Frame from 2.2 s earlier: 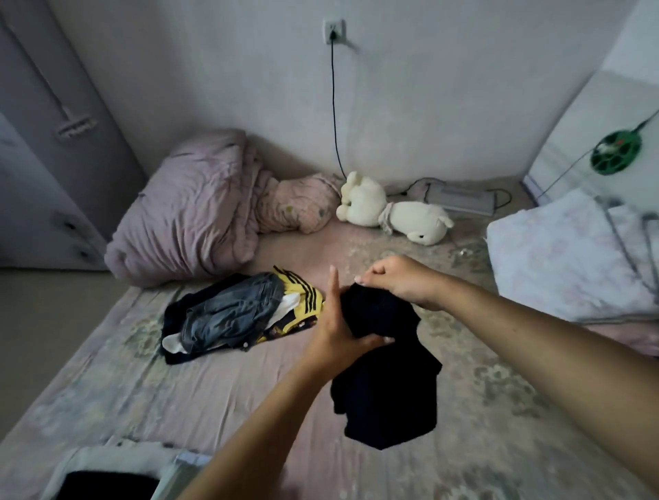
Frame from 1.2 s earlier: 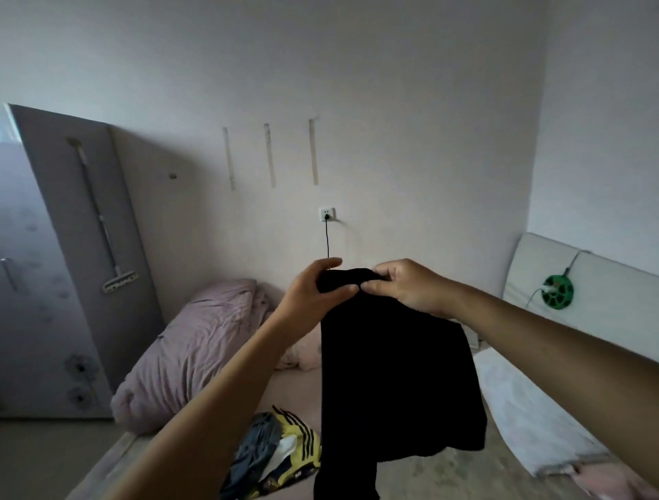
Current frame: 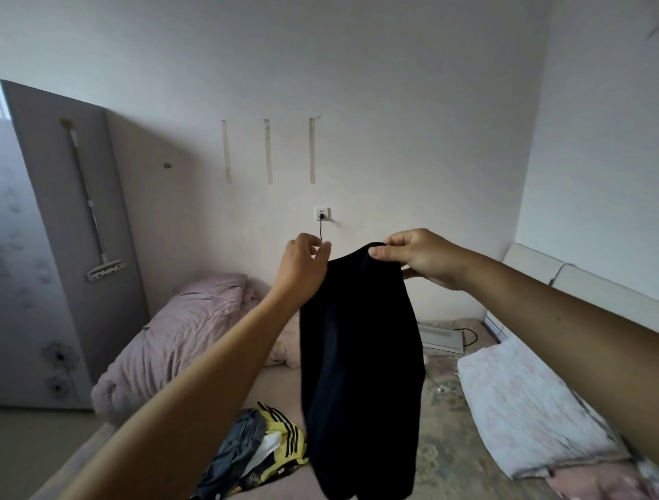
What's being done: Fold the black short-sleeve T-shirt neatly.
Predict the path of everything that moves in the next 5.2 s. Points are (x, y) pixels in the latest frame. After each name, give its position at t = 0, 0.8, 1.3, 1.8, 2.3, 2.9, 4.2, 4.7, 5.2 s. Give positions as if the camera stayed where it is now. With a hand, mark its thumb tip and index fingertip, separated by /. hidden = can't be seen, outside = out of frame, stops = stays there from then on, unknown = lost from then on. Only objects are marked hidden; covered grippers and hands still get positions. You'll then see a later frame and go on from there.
black short-sleeve T-shirt: (360, 366) (363, 381) (373, 369) (374, 331) (380, 386) (380, 398) outside outside outside
left hand: (330, 243)/(325, 252) (362, 261)/(367, 270) (271, 243)/(276, 244) (252, 225)/(258, 228) (258, 267)/(265, 276) (302, 325)/(297, 324) outside outside outside
right hand: (369, 254)/(378, 264) (377, 274)/(372, 268) (465, 255)/(466, 262) (498, 236)/(488, 240) (481, 266)/(479, 279) (451, 325)/(455, 327) outside outside outside

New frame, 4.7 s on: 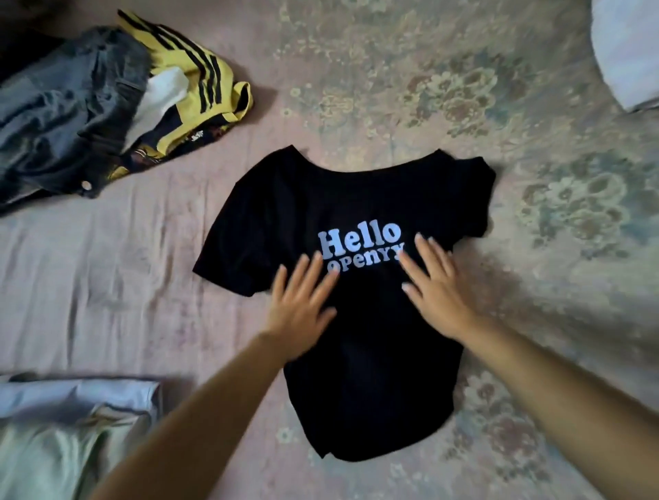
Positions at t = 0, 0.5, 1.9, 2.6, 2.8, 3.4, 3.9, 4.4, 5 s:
black short-sleeve T-shirt: (366, 289) (359, 295) (363, 290) (364, 300) (367, 305) (371, 312) (372, 326) stops
left hand: (333, 312)/(333, 272) (313, 373)/(302, 376) (257, 422)/(259, 411) (283, 449)/(293, 425) (262, 460)/(263, 429) (272, 490)/(279, 472) (278, 427)/(267, 430) (257, 221)/(236, 208) (315, 212)/(322, 211)
right hand: (407, 285)/(405, 251) (423, 334)/(417, 334) (487, 385)/(494, 367) (493, 362)/(492, 355) (508, 414)/(510, 393) (524, 436)/(506, 419) (489, 399)/(509, 429) (451, 213)/(473, 190) (433, 206)/(433, 203)

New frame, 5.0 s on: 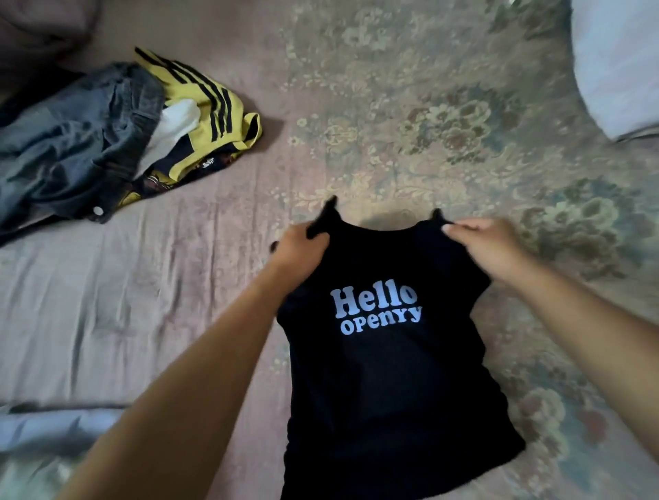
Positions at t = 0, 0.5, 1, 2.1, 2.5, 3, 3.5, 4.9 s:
black short-sleeve T-shirt: (386, 350) (422, 408) (455, 452) hidden hidden outside (372, 339) (353, 330)
left hand: (327, 235)/(333, 234) (412, 293)/(408, 249) (486, 351)/(449, 268) unknown
right hand: (441, 229)/(440, 226) (424, 259)/(413, 274) (442, 260)/(442, 267) unknown

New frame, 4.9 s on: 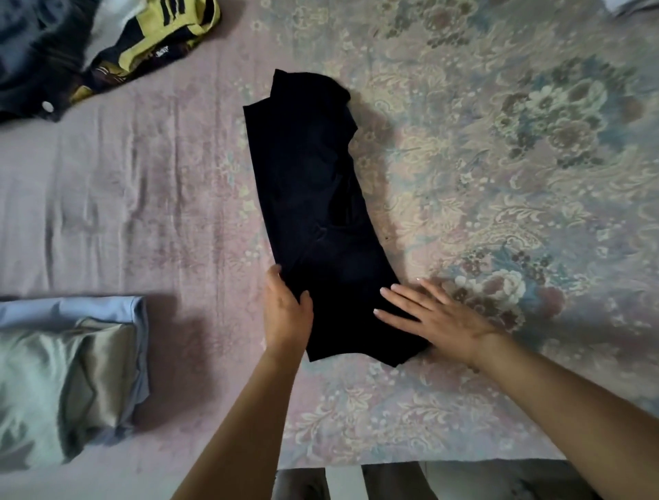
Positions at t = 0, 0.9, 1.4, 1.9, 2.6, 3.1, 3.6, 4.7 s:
black short-sleeve T-shirt: (321, 222) (309, 178) (318, 209) (319, 211) (325, 252) (322, 243) (324, 248) (342, 301)
left hand: (302, 289)/(288, 269) (291, 246)/(291, 232) (288, 269)/(294, 266) (310, 313)/(311, 286) (295, 281)/(298, 268) (271, 246)/(281, 252) (274, 257)/(280, 266) (293, 369)/(305, 362)
right hand: (443, 332)/(382, 303) (369, 213)/(369, 222) (373, 236)/(371, 244) (380, 298)/(362, 254) (366, 265)/(387, 274) (366, 209)/(369, 229) (369, 213)/(368, 221) (430, 332)/(408, 331)

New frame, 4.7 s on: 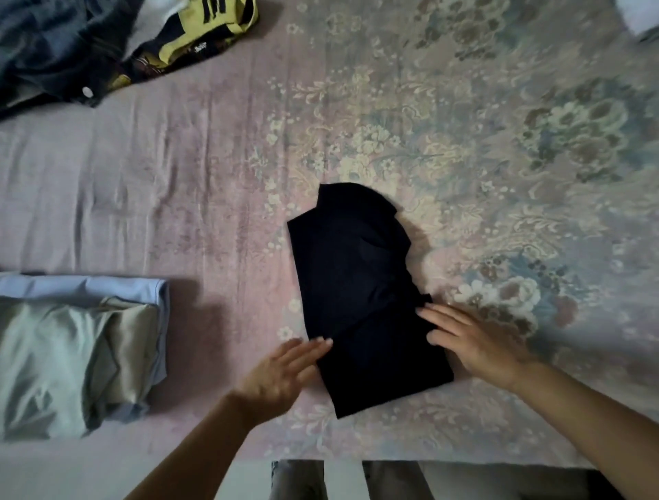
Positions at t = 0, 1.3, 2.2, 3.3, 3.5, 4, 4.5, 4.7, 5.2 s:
black short-sleeve T-shirt: (360, 299) (402, 254) (395, 235) (401, 225) (403, 227) (402, 226) (392, 258) (394, 242) (391, 249)
left hand: (310, 362)/(322, 356) (377, 217)/(370, 172) (336, 301)/(331, 308) (348, 248)/(340, 262) (359, 250)/(353, 262) (347, 310)/(362, 277) (351, 326)/(365, 313) (366, 254)/(352, 238) (341, 269)/(344, 252)
right hand: (446, 335)/(425, 332) (467, 251)/(502, 259) (453, 128)/(457, 108) (439, 271)/(430, 275) (415, 289)/(434, 276) (389, 318)/(388, 283) (399, 335)/(393, 328) (418, 274)/(415, 271) (427, 266)/(423, 279)

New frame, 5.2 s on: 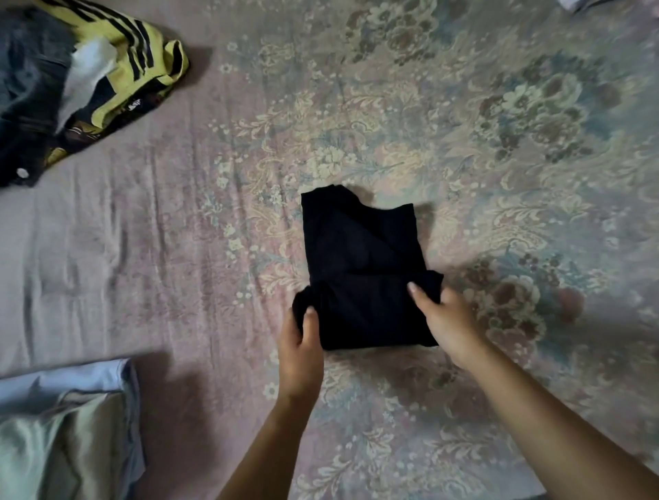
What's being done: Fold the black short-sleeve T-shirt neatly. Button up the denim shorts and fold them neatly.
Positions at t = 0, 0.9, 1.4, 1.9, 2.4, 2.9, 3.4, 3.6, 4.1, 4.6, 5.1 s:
black short-sleeve T-shirt: (366, 273) (374, 324) (377, 340) (378, 349) (365, 315) (364, 320) (359, 323) (359, 313) outside outside outside
left hand: (314, 307)/(316, 286) (313, 250)/(308, 247) (316, 263)/(327, 261) (347, 288)/(334, 252) (353, 336)/(354, 344) (364, 340)/(357, 301) (345, 381)/(329, 312) (324, 344)/(327, 293) outside outside outside
right hand: (409, 283)/(408, 298) (413, 263)/(400, 245) (421, 253)/(412, 257) (386, 273)/(381, 254) (406, 333)/(407, 339) (380, 350)/(390, 313) (377, 382)/(380, 315) (385, 336)/(358, 299) outside outside outside

